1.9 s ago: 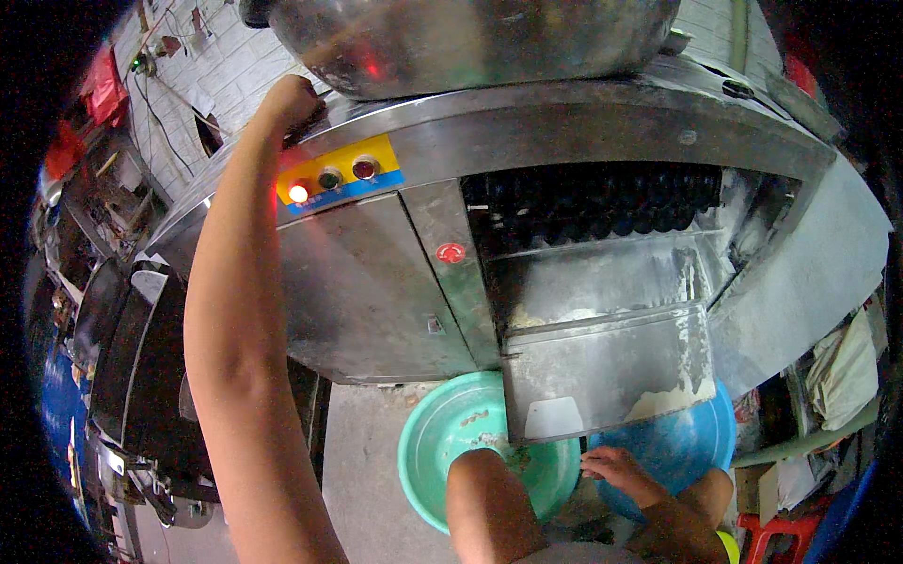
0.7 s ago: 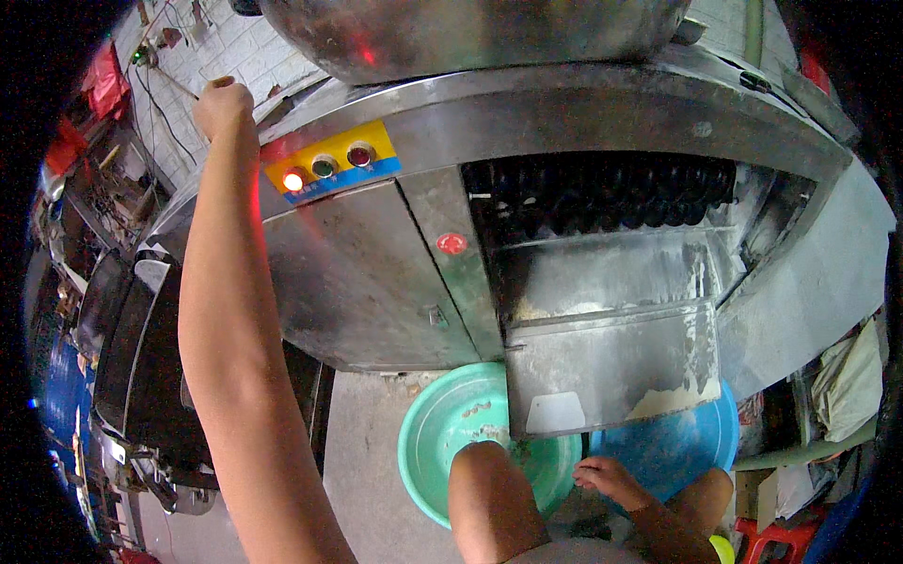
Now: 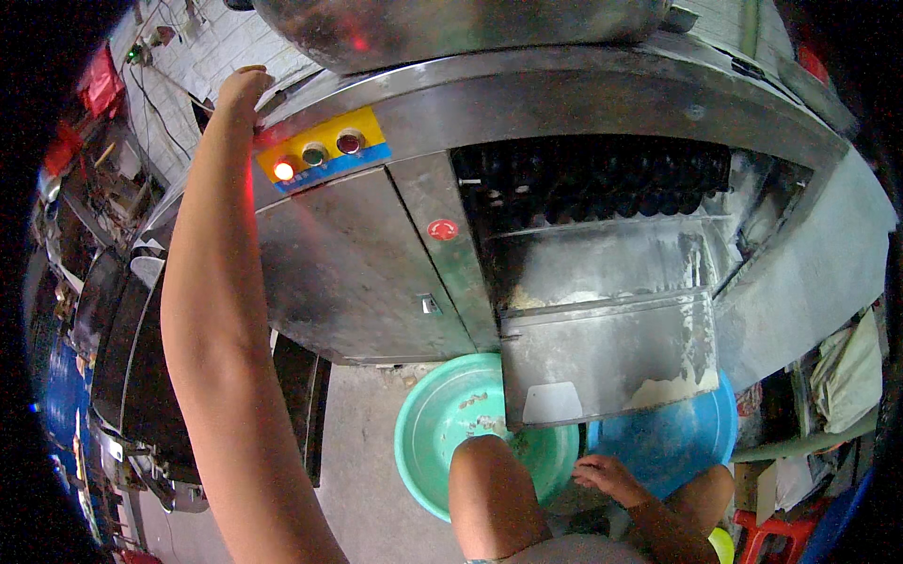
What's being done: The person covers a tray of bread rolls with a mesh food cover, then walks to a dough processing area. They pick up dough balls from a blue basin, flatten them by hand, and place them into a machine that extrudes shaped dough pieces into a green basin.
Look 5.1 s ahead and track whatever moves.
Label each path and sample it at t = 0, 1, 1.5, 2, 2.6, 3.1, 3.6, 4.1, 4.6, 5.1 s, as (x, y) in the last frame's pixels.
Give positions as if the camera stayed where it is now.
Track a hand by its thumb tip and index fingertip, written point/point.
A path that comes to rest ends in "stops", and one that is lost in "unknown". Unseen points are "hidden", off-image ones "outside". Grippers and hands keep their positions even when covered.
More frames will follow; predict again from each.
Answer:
bunch of white dough balls: hidden hidden hidden hidden (634, 424) (585, 419) (582, 427) (567, 457) (589, 440) (575, 439)
white dough ball: hidden hidden hidden hidden hidden hidden hidden hidden (689, 457) (621, 448)
right hand: (581, 469)/(577, 467) (685, 435)/(683, 441) (695, 415)/(684, 418) (709, 405)/(694, 405) (661, 412)/(643, 409) (711, 399)/(696, 397) (683, 426)/(679, 429) (669, 424)/(674, 416) (638, 436)/(635, 431) (614, 458)/(622, 450)

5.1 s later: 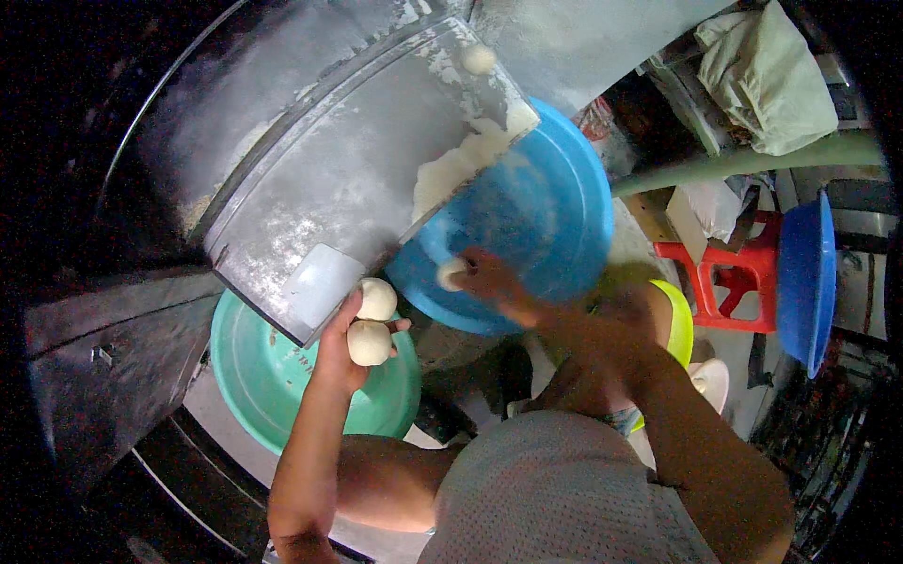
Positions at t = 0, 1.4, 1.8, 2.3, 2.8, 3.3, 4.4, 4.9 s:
bunch of white dough balls: (371, 324) (140, 478) (190, 452) (268, 410) (348, 367) (374, 382) (397, 371) (387, 384)
white dough ball: hidden (536, 233) (501, 251) (477, 279) hidden hidden hidden hidden
white dough ball: hidden hidden hidden hidden (533, 250) (472, 281) hidden hidden
white dough ball: hidden hidden hidden hidden hidden (559, 191) (432, 269) (368, 352)
left hand: (352, 290)/(379, 287) (156, 433)/(147, 394) (235, 358)/(213, 328) (136, 397)/(101, 378) (352, 364)/(336, 326) (378, 373)/(353, 327) (385, 353)/(384, 331) (330, 357)/(369, 331)
right hand: (456, 285)/(461, 266) (484, 285)/(476, 269) (481, 254)/(485, 243) (477, 279)/(488, 270) (374, 375)/(360, 343) (464, 282)/(467, 263) (445, 275)/(448, 267) (393, 369)/(367, 354)

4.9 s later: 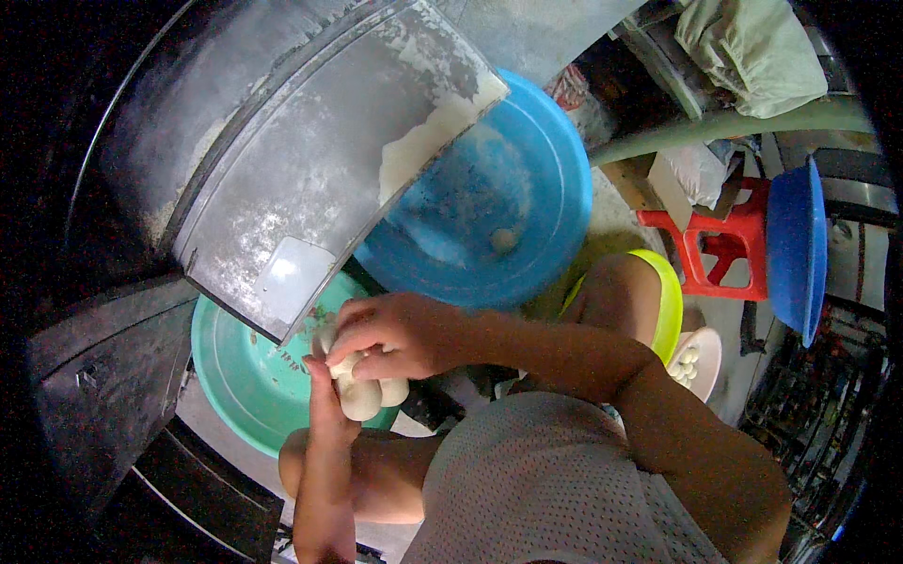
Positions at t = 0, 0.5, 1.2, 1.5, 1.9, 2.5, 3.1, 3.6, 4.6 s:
bunch of white dough balls: (364, 378) hidden hidden hidden (153, 498) (311, 350) (302, 347) (295, 346) (284, 357)
left hand: (304, 355)/(343, 323) (182, 458)/(167, 428) (272, 376)/(269, 352) (198, 428)/(188, 413) (192, 436)/(176, 427) (302, 343)/(304, 322) (278, 345)/(296, 317) (279, 352)/(286, 319) (260, 358)/(269, 330)
right hand: (367, 362)/(339, 349) (482, 259)/(479, 239) (465, 245)/(471, 223) (465, 267)/(468, 243) (408, 267)/(407, 247) (325, 342)/(316, 325) (326, 339)/(312, 306) (318, 344)/(312, 323) (301, 353)/(301, 341)

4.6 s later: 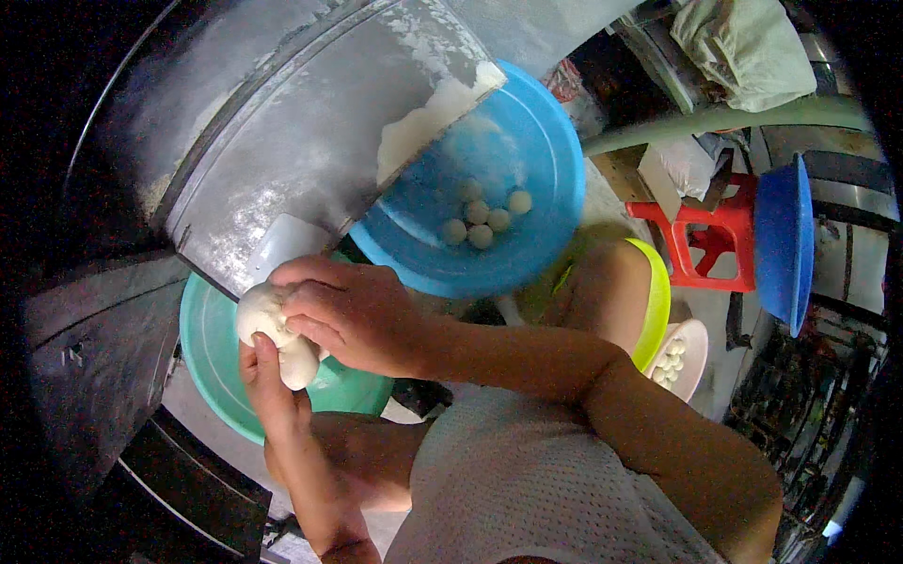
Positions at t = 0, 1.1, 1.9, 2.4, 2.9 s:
cluster of three dough balls: hidden hidden (472, 216) (391, 338) (389, 333)
left hand: (252, 334)/(262, 307) (198, 300)/(192, 275) (307, 338)/(305, 314) (349, 309)/(387, 277) (342, 319)/(378, 285)
right hand: (298, 323)/(299, 309) (450, 236)/(448, 217) (458, 234)/(460, 213) (385, 333)/(366, 302) (425, 236)/(435, 192)

